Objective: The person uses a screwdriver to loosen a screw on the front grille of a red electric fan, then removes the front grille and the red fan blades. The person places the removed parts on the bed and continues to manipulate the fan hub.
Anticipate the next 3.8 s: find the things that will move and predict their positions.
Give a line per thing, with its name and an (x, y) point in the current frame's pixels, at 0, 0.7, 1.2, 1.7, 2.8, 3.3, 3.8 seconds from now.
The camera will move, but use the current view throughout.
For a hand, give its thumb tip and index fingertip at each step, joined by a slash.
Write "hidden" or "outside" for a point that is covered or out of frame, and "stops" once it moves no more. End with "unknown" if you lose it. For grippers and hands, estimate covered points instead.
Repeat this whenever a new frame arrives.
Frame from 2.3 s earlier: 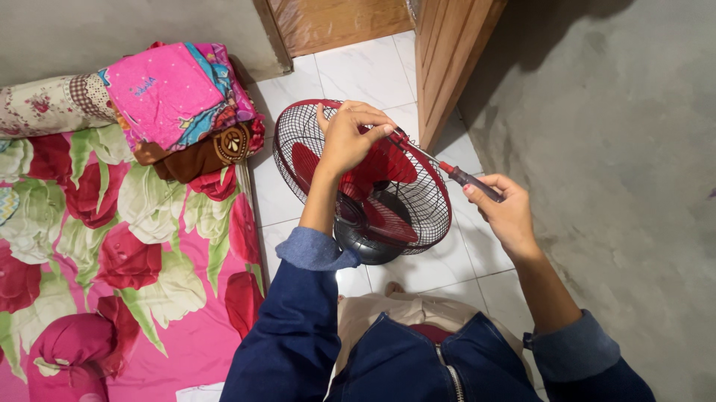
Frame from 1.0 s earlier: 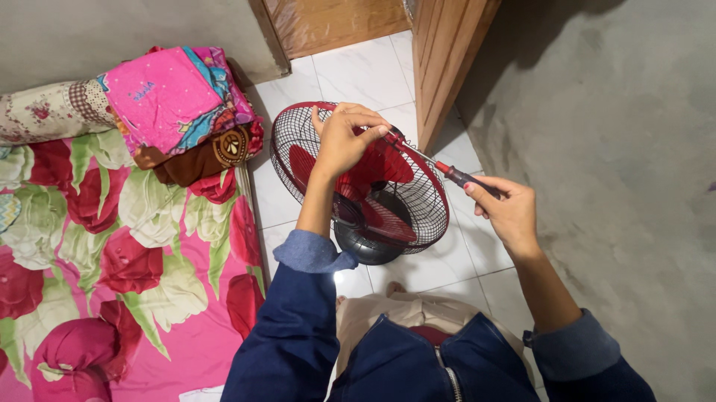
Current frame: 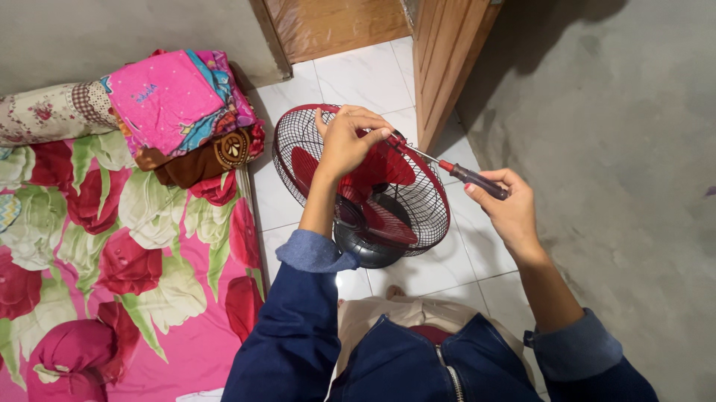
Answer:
screwdriver with red and dark handle: (456, 170) (468, 180) (452, 167) (341, 205) (202, 283) (214, 270) (223, 266)
black wire front fan grille: (356, 199) (360, 200) (366, 204) (373, 219) stops
red plastic grille rim ring: (361, 180) (364, 180) (370, 184) (390, 204) stops
left hand: (391, 131)/(390, 131) (399, 134)/(397, 133) (396, 140)/(397, 119) (289, 182)/(288, 169) (214, 295)/(216, 284) (230, 283)/(224, 276) (241, 278)/(234, 271)
right hand: (468, 186)/(477, 179) (497, 184)/(480, 200) (484, 185)/(467, 192) (384, 216)/(364, 212) (218, 298)/(218, 289) (230, 280)/(229, 278) (237, 275)/(236, 273)

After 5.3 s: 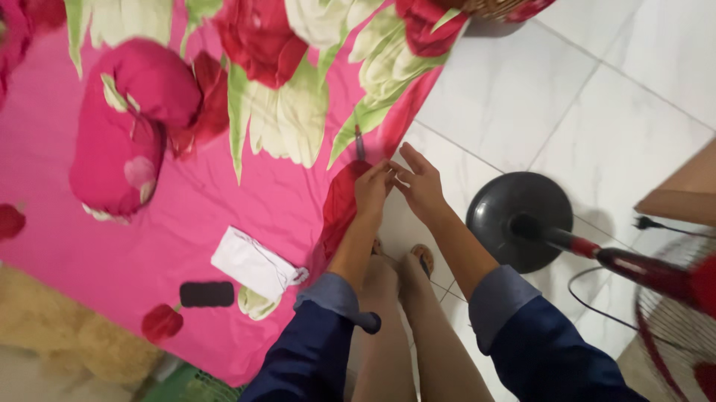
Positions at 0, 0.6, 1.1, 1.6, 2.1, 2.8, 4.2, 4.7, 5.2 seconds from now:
black wire front fan grille: (685, 329) (685, 329) (685, 329) (685, 329) (685, 329) (690, 333) (690, 344) (692, 341) (684, 336)
red plastic grille rim ring: (682, 324) (682, 324) (682, 324) (682, 324) (682, 324) (714, 304) (714, 321) outside (712, 308)
left hand: (383, 171)/(390, 162) (496, 185)/(500, 161) (647, 250)/(663, 211) outside outside outside outside outside outside
right hand: (400, 176)/(406, 146) (524, 200)/(545, 151) (701, 289)/outside outside outside outside outside outside outside

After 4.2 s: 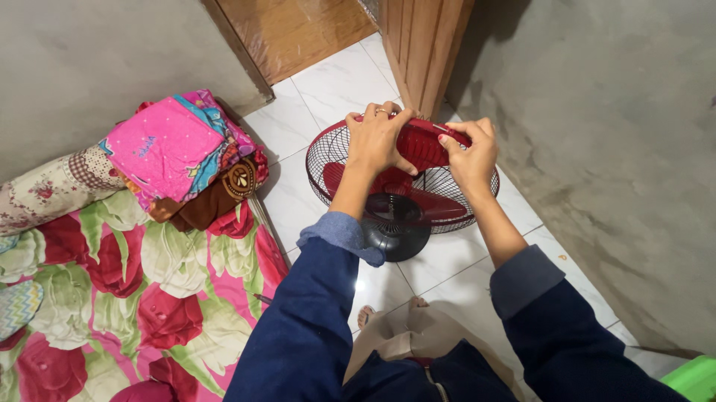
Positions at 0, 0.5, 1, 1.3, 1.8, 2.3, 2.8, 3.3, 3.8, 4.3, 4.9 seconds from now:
left hand: (412, 178)/(412, 114) (412, 176)/(412, 113) (414, 174)/(413, 112) (414, 174)/(413, 111) (419, 173)/(415, 110) (418, 174)/(415, 111) (417, 174)/(416, 111) (416, 168)/(415, 110) (415, 161)/(410, 108) (413, 164)/(408, 111) (387, 172)/(326, 133)
right hand: (441, 137)/(450, 127) (457, 143)/(463, 130) (457, 158)/(474, 138) (457, 159)/(475, 138) (438, 178)/(476, 138) (438, 175)/(478, 133) (438, 176)/(476, 131) (440, 170)/(473, 137) (428, 168)/(468, 129) (434, 164)/(464, 130) (435, 160)/(468, 128)

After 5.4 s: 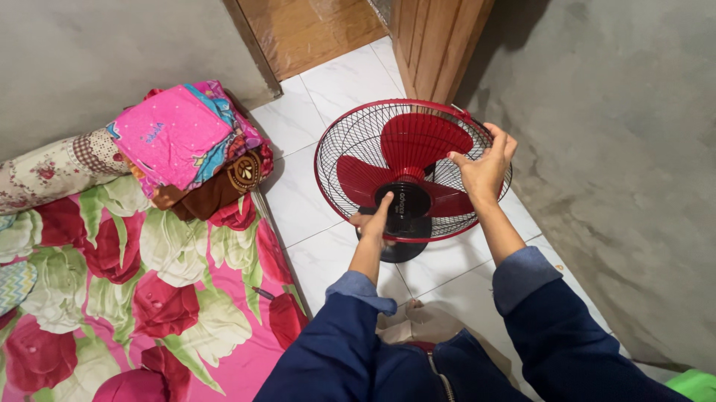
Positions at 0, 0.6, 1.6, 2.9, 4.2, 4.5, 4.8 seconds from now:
black wire front fan grille: (406, 189) (404, 191) (412, 192) (405, 220) (405, 227) (392, 239) (369, 253)
red plastic grille rim ring: (413, 171) (410, 171) (386, 196) stops
left hand: (391, 195)/(355, 214) (390, 181)/(387, 204) (372, 183)/(386, 205) (336, 206)/(341, 210) (336, 216)/(353, 223) (324, 233)/(339, 235) (312, 263)/(298, 261)
right hand: (449, 154)/(485, 125) (446, 161)/(484, 125) (448, 180)/(502, 135) (447, 217)/(483, 173) (451, 236)/(475, 198) (438, 253)/(461, 215) (425, 268)/(436, 241)

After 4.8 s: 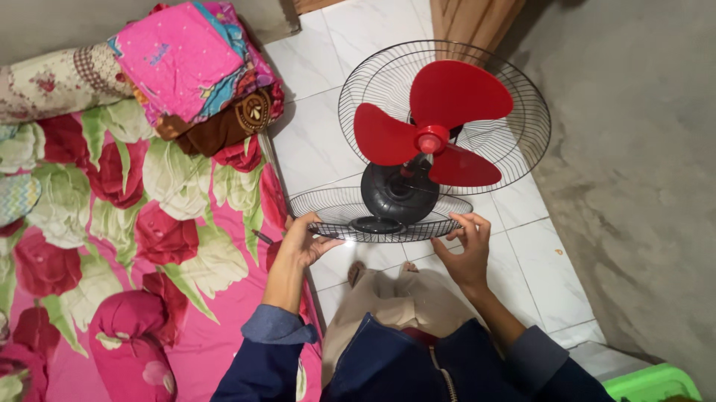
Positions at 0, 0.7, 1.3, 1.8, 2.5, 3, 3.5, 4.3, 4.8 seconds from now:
black wire front fan grille: (378, 218) (344, 252) (297, 263) (262, 254) (250, 239) (241, 243) (246, 243) (253, 240) (253, 240)
left hand: (318, 220)/(303, 215) (315, 301)/(285, 285) (298, 335)/(277, 335) (277, 327)/(265, 323) (267, 297)/(255, 294) (260, 294)/(249, 294) (268, 297)/(258, 297) (266, 265)/(241, 267) (316, 213)/(304, 202)
right hand: (434, 240)/(450, 215) (415, 238)/(419, 236) (373, 251)/(370, 227) (332, 238)/(329, 215) (306, 221)/(300, 201) (291, 223)/(282, 205) (291, 224)/(285, 209) (318, 214)/(319, 200) (378, 195)/(378, 190)

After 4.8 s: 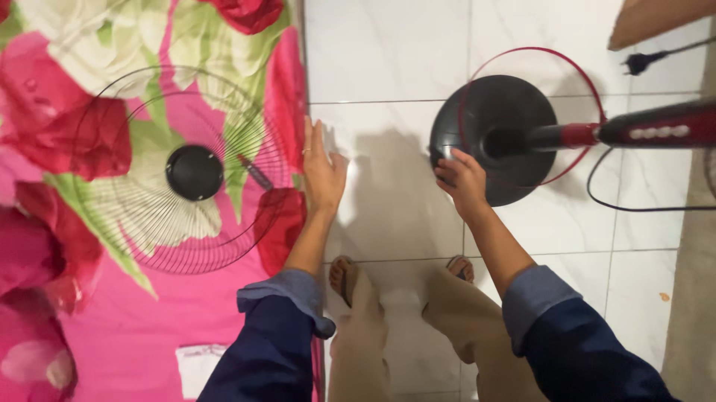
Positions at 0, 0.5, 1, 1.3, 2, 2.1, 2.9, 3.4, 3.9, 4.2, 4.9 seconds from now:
red plastic grille rim ring: (531, 117) (531, 117) (524, 123) (526, 121) (522, 128) (523, 129) (551, 99) (566, 106) (589, 116) (610, 128) (697, 118)
left hand: (331, 153)/(315, 120) (430, 138)/(426, 127) (448, 143)/(447, 138) (451, 149)/(451, 143) (480, 142)/(469, 123) (481, 137)/(473, 116) (473, 137)/(464, 114) (461, 136)/(459, 116) (473, 144)/(470, 123) (481, 148)/(477, 125) (510, 143)/(506, 114)
right hand: (452, 162)/(453, 151) (513, 174)/(513, 170) (508, 186)/(510, 186) (497, 180)/(497, 178) (502, 186)/(501, 190) (505, 188)/(508, 189) (516, 192)/(529, 191) (520, 206)/(535, 208) (538, 227)/(552, 229) (551, 243)/(565, 244) (604, 257)/(620, 262)

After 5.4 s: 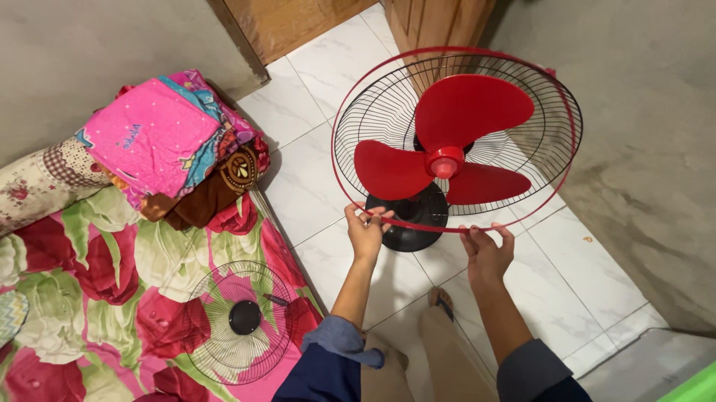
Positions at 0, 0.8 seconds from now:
red plastic grille rim ring: (453, 140) (412, 66)
left hand: (377, 215)/(364, 203) (305, 184)/(293, 178)
right hand: (475, 232)/(494, 225) (467, 201)/(488, 184)

